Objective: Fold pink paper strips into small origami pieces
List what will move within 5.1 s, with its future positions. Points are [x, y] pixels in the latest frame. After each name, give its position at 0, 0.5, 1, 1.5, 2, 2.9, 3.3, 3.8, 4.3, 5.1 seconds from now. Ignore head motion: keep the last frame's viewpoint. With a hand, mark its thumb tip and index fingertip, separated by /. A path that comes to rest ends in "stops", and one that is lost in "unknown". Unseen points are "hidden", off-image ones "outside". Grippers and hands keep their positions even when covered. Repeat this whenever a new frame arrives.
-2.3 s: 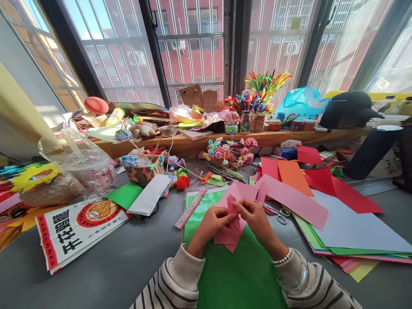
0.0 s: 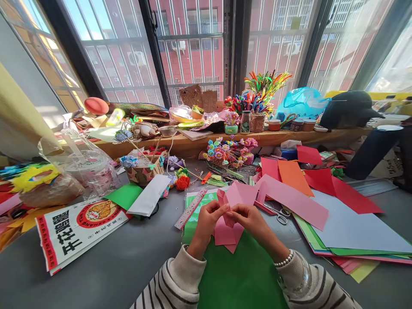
folded pink paper strip: [225, 208] [224, 204] [225, 204] [227, 203] [227, 205] [233, 211] [235, 215] [237, 218] [225, 206] [221, 202]
left hand: [228, 205]/[228, 212] [226, 202]/[227, 202] [227, 203]/[224, 198] [230, 207]/[219, 194] [230, 208]/[220, 194] [238, 215]/[229, 197] [240, 219]/[231, 199] [242, 222]/[234, 203] [229, 204]/[222, 199] [222, 200]/[214, 193]
right hand: [229, 211]/[227, 219] [238, 201]/[234, 207] [235, 204]/[233, 212] [235, 204]/[234, 214] [234, 210]/[230, 217] [235, 204]/[238, 212] [236, 203]/[234, 214] [241, 201]/[243, 216] [233, 207]/[233, 218] [230, 208]/[229, 216]

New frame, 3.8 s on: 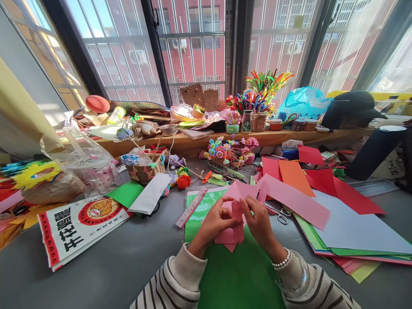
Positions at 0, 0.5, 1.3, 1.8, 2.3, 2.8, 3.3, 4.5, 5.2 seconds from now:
folded pink paper strip: [238, 217] [226, 205] [221, 201] [225, 201] stops
left hand: [243, 221]/[235, 202] [229, 203]/[223, 198] [223, 199]/[215, 192] [226, 200]/[221, 196] [225, 199]/[228, 201] [224, 199]/[230, 204] [223, 198]/[230, 203] [222, 199]/[220, 198] [223, 203]/[221, 198]
right hand: [242, 200]/[243, 215] [234, 206]/[234, 217] [231, 207]/[230, 215] [235, 205]/[233, 206] [237, 205]/[233, 203] [237, 208]/[231, 206] [238, 211]/[225, 203] [235, 207]/[228, 201] [239, 206]/[233, 201]

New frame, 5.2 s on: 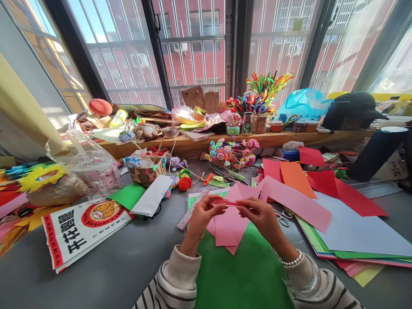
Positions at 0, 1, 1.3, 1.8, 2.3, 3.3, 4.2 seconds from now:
left hand: [225, 206]/[222, 200] [226, 206]/[224, 206] [227, 207]/[226, 207] [227, 206]/[224, 206] [228, 206]/[222, 197] [227, 203]/[219, 194] [214, 197]/[206, 191]
right hand: [240, 208]/[234, 203] [242, 207]/[242, 209] [244, 204]/[243, 207] [241, 207]/[239, 200] [243, 203]/[241, 206] [231, 214]/[233, 226] [229, 216]/[231, 224]

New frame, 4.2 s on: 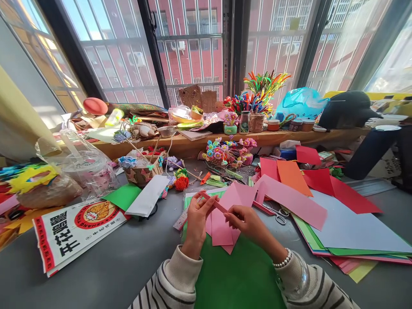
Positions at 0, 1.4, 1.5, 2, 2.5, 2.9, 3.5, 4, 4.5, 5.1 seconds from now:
folded pink paper strip: [220, 207] [212, 211] [211, 210] [193, 206] [190, 210] [205, 210] [213, 215] [192, 202] [192, 206] [192, 206]
folded pink paper strip: [261, 192] [211, 206] [210, 206] [191, 203] [188, 206] [204, 207] [211, 213] hidden hidden hidden
folded dark pink paper strip: [263, 209] [263, 209] [263, 209] [263, 209] [257, 209] [262, 199] [215, 214] hidden hidden hidden
small pink paper rectangle: [228, 247] [228, 247] [228, 247] [228, 247] [228, 247] [228, 247] [228, 247] [219, 236] [259, 181] [230, 199]
left hand: [211, 197]/[203, 191] [212, 196]/[218, 196] [211, 194]/[221, 196] [189, 193]/[193, 194] [190, 195]/[188, 197] [208, 199]/[206, 197] [220, 204]/[216, 196] [197, 196]/[182, 183] [233, 227]/[230, 207] [228, 210]/[228, 207]
right hand: [225, 215]/[227, 224] [227, 220]/[217, 204] [224, 228]/[213, 209] [227, 219]/[225, 207] [260, 207]/[260, 204] [267, 196]/[265, 201] [232, 208]/[228, 205] [223, 233]/[221, 214] [262, 188]/[263, 187] [238, 203]/[234, 204]

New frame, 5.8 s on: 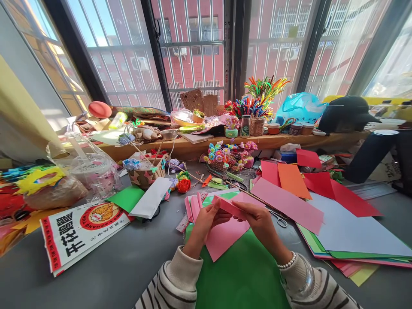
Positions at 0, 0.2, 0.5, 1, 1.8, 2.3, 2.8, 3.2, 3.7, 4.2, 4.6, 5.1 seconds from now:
small pink paper rectangle: [230, 208] [225, 207] [223, 205] [226, 195] [228, 205] [230, 212] [237, 220] [237, 220] [239, 223] [240, 226] [236, 218] [234, 214]
left hand: [220, 199]/[228, 208] [224, 202]/[227, 208] [221, 201]/[226, 205] [224, 198]/[227, 197] [240, 197]/[241, 199] [231, 203]/[230, 212] [235, 211]/[238, 217] [235, 211]/[238, 219] [235, 211]/[239, 223] [238, 214]/[240, 226] [234, 208]/[236, 212] [232, 206]/[234, 208]
right hand: [240, 211]/[232, 203] [238, 214]/[227, 206] [233, 219]/[224, 210] [243, 208]/[237, 198] [189, 292]/[174, 285] [241, 201]/[237, 205] [237, 204]/[232, 206] [237, 205]/[233, 208] [238, 205]/[235, 209] [236, 206]/[234, 211] [236, 205]/[233, 209] [233, 208]/[233, 216]

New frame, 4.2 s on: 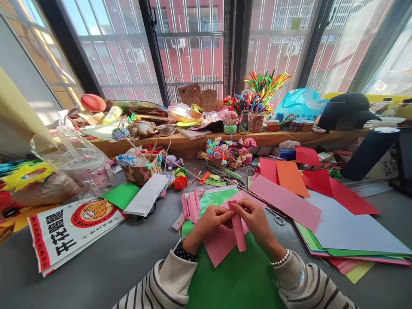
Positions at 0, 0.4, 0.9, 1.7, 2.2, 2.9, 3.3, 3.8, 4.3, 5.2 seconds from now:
small pink paper rectangle: [237, 225] [233, 216] [231, 212] [226, 204] [226, 202] [241, 217] [241, 216] [229, 206] [229, 197] [235, 224]
left hand: [235, 212]/[237, 224] [231, 206]/[233, 210] [229, 204]/[231, 206] [221, 198]/[223, 202] [226, 202]/[226, 207] [231, 214]/[238, 208] [231, 214]/[237, 208] [226, 204]/[228, 204] [231, 205]/[231, 206] [230, 205]/[231, 207]

